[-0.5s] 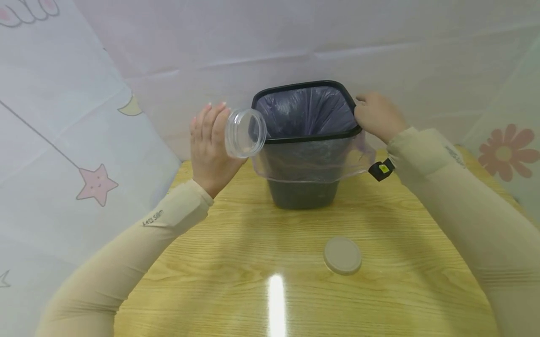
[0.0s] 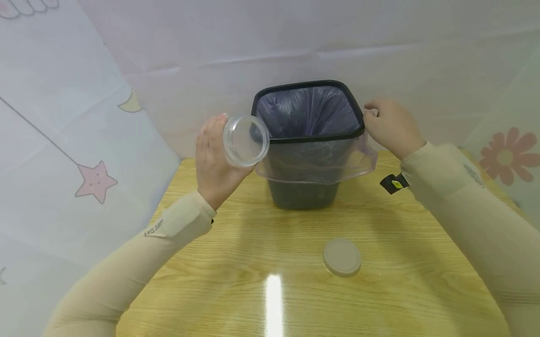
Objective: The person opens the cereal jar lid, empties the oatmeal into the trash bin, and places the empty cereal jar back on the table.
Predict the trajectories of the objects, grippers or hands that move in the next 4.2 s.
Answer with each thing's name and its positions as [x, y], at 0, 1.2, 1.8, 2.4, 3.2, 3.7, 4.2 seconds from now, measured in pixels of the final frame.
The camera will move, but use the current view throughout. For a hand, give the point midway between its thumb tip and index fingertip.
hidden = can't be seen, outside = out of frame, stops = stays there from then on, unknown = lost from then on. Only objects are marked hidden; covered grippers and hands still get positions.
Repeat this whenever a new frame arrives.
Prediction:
clear plastic cereal jar: [243, 141] [242, 164] [247, 179] [254, 192] [261, 206] [268, 212] [273, 219]
left hand: [248, 136] [249, 164] [254, 178] [263, 192] [270, 205] [276, 211] [280, 219]
right hand: [373, 105] [376, 116] [380, 124] [383, 129] [385, 133] stops

